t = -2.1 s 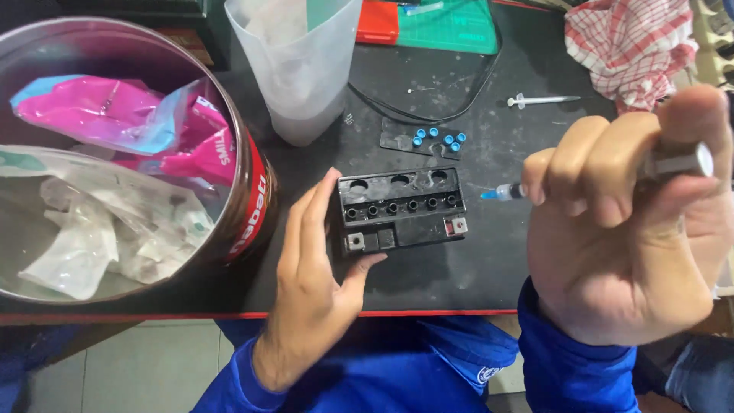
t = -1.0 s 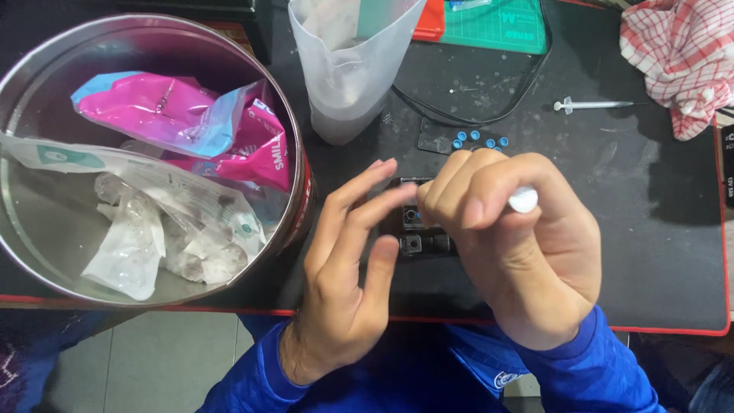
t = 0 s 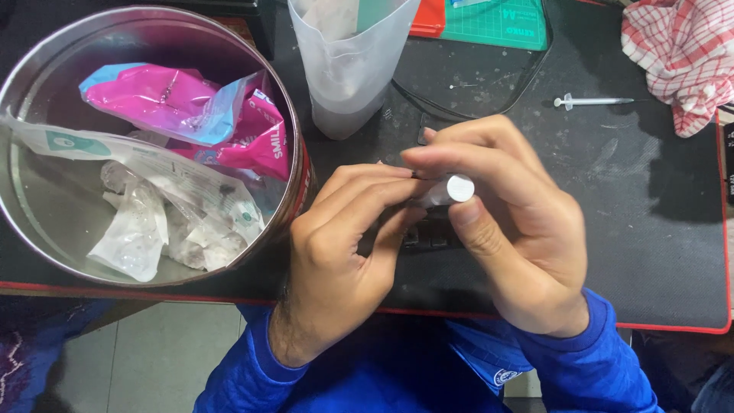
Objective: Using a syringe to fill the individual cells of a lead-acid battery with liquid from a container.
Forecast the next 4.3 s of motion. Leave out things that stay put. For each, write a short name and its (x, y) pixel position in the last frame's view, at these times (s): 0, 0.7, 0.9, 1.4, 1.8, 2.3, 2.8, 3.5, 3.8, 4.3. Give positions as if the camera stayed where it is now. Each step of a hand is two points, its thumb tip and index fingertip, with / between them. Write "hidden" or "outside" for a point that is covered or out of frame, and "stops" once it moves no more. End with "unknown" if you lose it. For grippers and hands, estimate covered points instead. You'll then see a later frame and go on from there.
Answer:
large syringe with blue tip and white plunger: (434, 196) (442, 203) (442, 203) (448, 203) (443, 204) (443, 201) (438, 200) (451, 200) stops
left hand: (415, 203)/(426, 186) (424, 205)/(434, 190) (426, 205)/(435, 195) (422, 203)/(437, 198) (423, 206)/(433, 198) (427, 214)/(441, 186) (409, 202)/(435, 190) (405, 202)/(436, 190) (411, 202)/(433, 191) (419, 212)/(424, 188)
right hand: (465, 203)/(417, 156) (452, 192)/(445, 181) (455, 183)/(447, 179) (495, 173)/(472, 178) (484, 187)/(465, 181) (471, 181)/(471, 185) (489, 169)/(460, 180) (504, 157)/(496, 172) (499, 153)/(493, 168) (492, 153)/(493, 160)

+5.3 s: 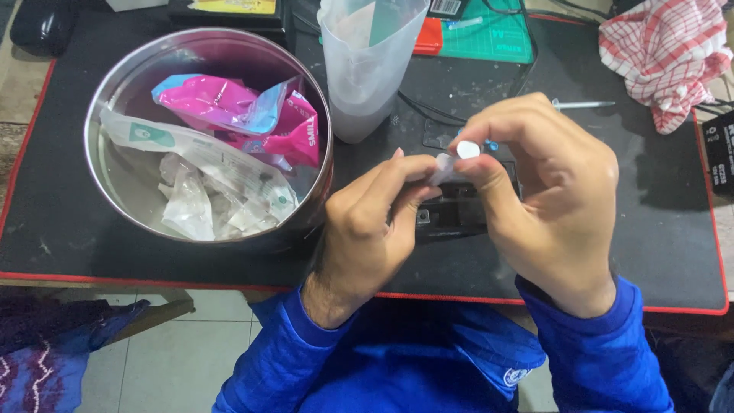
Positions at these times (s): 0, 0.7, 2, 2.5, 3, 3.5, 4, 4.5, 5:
large syringe with blue tip and white plunger: (444, 166) (456, 166) (453, 156) (179, 162) (156, 159) (176, 172) (173, 188) (222, 159) (125, 160)
left hand: (427, 182)/(432, 171) (424, 182)/(434, 172) (291, 270)/(91, 175) (279, 275)/(108, 178) (272, 277)/(105, 177) (264, 284)/(98, 174) (252, 289)/(93, 166) (258, 287)/(93, 164) (252, 289)/(83, 164)
right hand: (462, 151)/(464, 152) (487, 131)/(493, 126) (524, 241)/(559, 212) (185, 149)/(243, 151) (193, 142)/(192, 127) (233, 160)/(209, 144) (218, 190)/(223, 171) (280, 137)/(240, 119) (161, 154)/(148, 126)

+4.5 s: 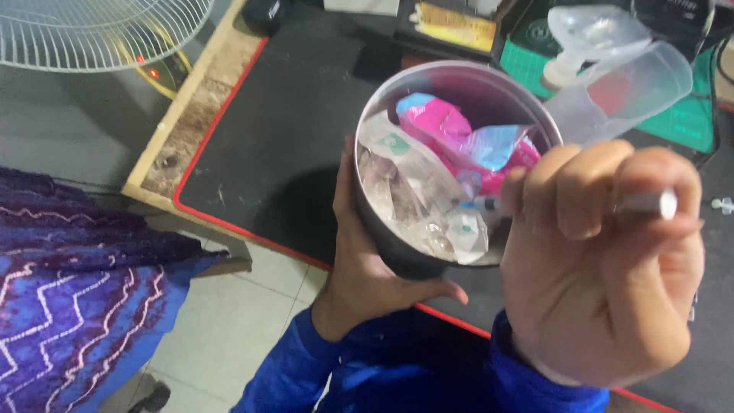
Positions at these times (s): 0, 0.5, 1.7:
large syringe with blue tip and white plunger: (568, 205) (591, 209) outside
left hand: (458, 303)/(343, 147) (456, 304)/(339, 147) (585, 359)/(572, 379)
right hand: (676, 214)/(627, 183) (714, 237)/(687, 205) outside

